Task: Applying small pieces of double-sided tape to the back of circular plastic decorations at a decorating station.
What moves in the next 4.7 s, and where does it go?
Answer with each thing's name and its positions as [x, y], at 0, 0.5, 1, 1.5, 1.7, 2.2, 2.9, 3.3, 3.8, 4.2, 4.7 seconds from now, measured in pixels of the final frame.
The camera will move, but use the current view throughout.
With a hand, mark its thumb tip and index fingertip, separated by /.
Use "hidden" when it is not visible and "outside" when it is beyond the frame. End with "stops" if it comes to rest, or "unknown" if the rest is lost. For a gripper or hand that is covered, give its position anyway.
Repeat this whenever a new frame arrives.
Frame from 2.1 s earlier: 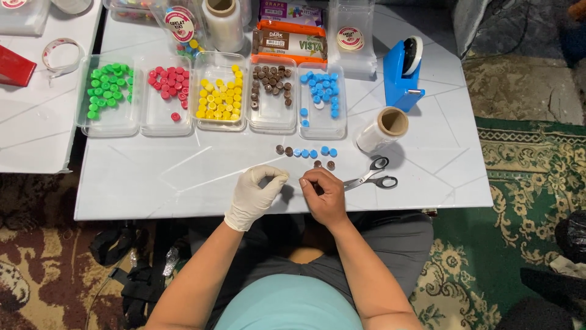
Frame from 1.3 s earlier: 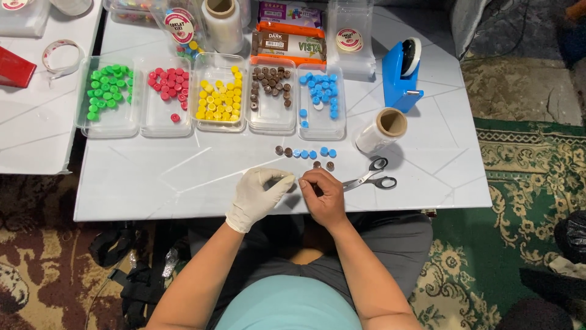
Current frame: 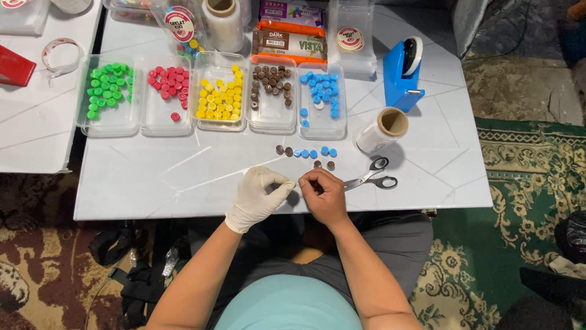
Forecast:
small piece of clear plastic film: [297, 182] [300, 180] [296, 188] [302, 191] [304, 191] [301, 187] [299, 184] [298, 183] stops
left hand: [295, 186]/[292, 187] [298, 185]/[293, 187] [297, 198]/[292, 199] [298, 199]/[294, 199] [299, 200]/[296, 198] [296, 192]/[292, 197] [297, 188]/[294, 191] [297, 183]/[295, 187] [293, 180]/[293, 184] stops
right hand: [302, 178]/[300, 184] [309, 173]/[306, 179] [298, 185]/[293, 183] [303, 179]/[300, 180] [304, 178]/[301, 178] [306, 177]/[303, 176] [302, 178]/[299, 176] [294, 189]/[298, 169] [296, 183]/[297, 183] [300, 181]/[299, 184] [295, 189]/[296, 173]

